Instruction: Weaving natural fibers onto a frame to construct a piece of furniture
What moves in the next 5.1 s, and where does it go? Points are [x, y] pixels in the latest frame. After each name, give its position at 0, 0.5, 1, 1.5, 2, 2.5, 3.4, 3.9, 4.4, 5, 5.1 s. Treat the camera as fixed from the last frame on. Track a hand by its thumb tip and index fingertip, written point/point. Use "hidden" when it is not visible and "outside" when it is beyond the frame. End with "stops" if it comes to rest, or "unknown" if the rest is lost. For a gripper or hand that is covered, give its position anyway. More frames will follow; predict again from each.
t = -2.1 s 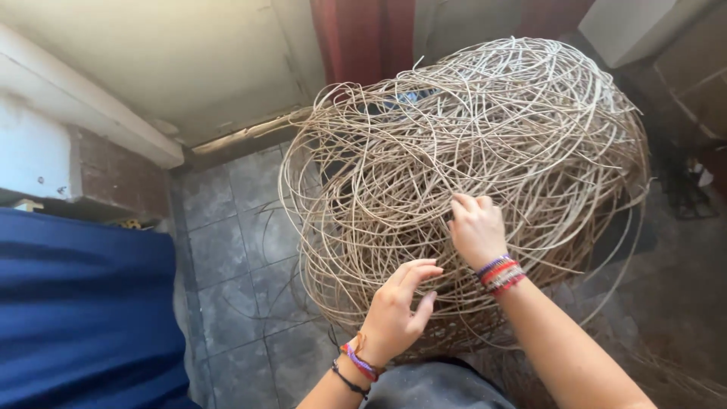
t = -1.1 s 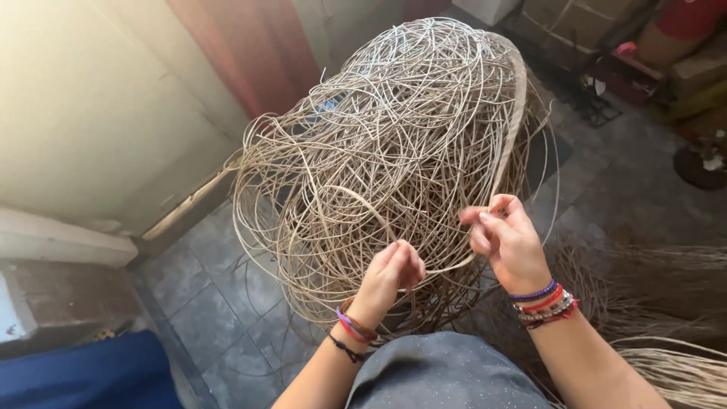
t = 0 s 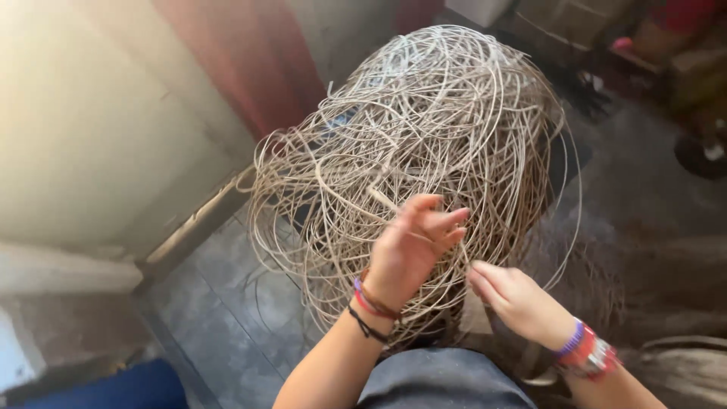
thin tan fiber strand: [463, 259] [458, 301] [471, 318] [471, 300] [473, 318] [527, 393] outside outside outside outside outside
left hand: [413, 212]/[433, 202] [403, 218]/[422, 240] [420, 224]/[431, 242] [464, 259]/[487, 272] [453, 251]/[464, 274] [535, 328]/[555, 355] outside outside outside outside outside
right hand: [468, 277]/[476, 295] [476, 327]/[481, 345] [485, 349]/[483, 362] [477, 325]/[468, 321] [483, 348]/[463, 349] outside/[495, 408] outside outside outside outside outside

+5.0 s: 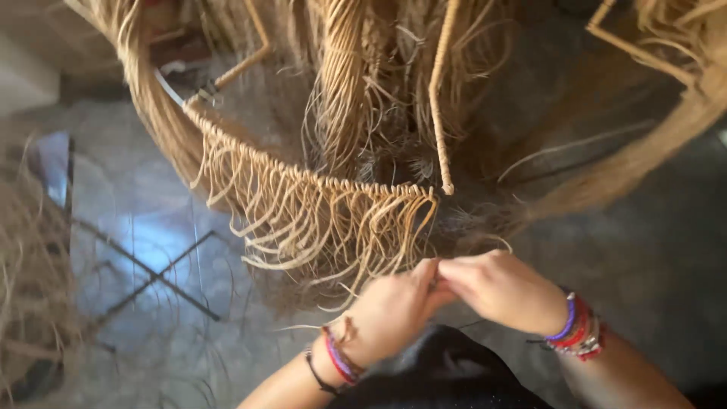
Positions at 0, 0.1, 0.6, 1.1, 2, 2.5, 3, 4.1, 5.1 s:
thin tan fiber strand: [437, 276] [442, 273] [448, 275] [450, 269] [431, 193] [454, 234] [450, 206] [447, 225] [442, 221]
left hand: [444, 301]/[436, 277] [411, 296]/[413, 296] [431, 296]/[429, 301] [423, 308]/[423, 295] [447, 196]/[428, 181] [476, 282]/[460, 294] [448, 196]/[434, 201] [326, 243]/[334, 223] [443, 243]/[440, 209]
right hand: [444, 287]/[456, 291] [466, 269]/[472, 277] [471, 269]/[474, 273] [486, 244]/[482, 246] [438, 177]/[429, 169] [466, 247]/[443, 244] [461, 215]/[453, 207] [453, 230]/[443, 226] [444, 239]/[433, 239]

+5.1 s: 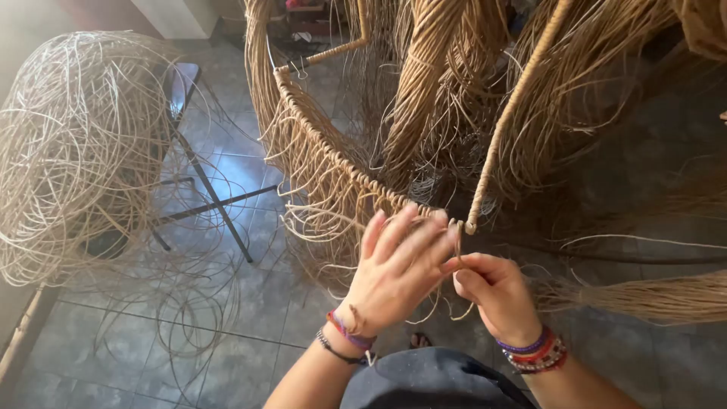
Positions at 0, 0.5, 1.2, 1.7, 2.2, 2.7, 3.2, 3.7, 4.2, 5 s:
thin tan fiber strand: [458, 252] [452, 254] [460, 249] [449, 246] [445, 244] [418, 236] hidden hidden hidden hidden
left hand: [446, 272]/[455, 237] [408, 194]/[424, 247] [382, 141]/[405, 186] [432, 263]/[442, 298] [444, 283]/[437, 303] [406, 276]/[410, 276] [169, 255]/[191, 247] [25, 243]/[34, 231] outside [17, 141]/[43, 135]
right hand: [456, 271]/[445, 266] [463, 268]/[469, 270] [466, 281]/[454, 283] [444, 301]/[443, 283] [467, 240]/[459, 216] [446, 231]/[455, 215] [230, 275]/[218, 260] [72, 252]/[56, 234] [59, 170]/[39, 157] [35, 131]/[30, 126]

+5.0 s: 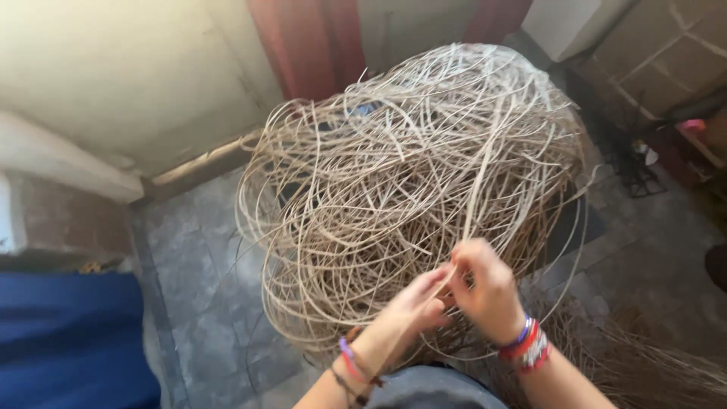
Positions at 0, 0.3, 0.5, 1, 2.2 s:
thin tan fiber strand: [466, 233] [489, 261] [501, 326] [488, 352] outside
left hand: [441, 299]/[453, 275] [459, 311]/[489, 272] [443, 256]/[461, 251] outside outside
right hand: [452, 266]/[459, 270] [479, 292]/[464, 293] [513, 307]/[487, 322] [490, 350]/[460, 336] outside

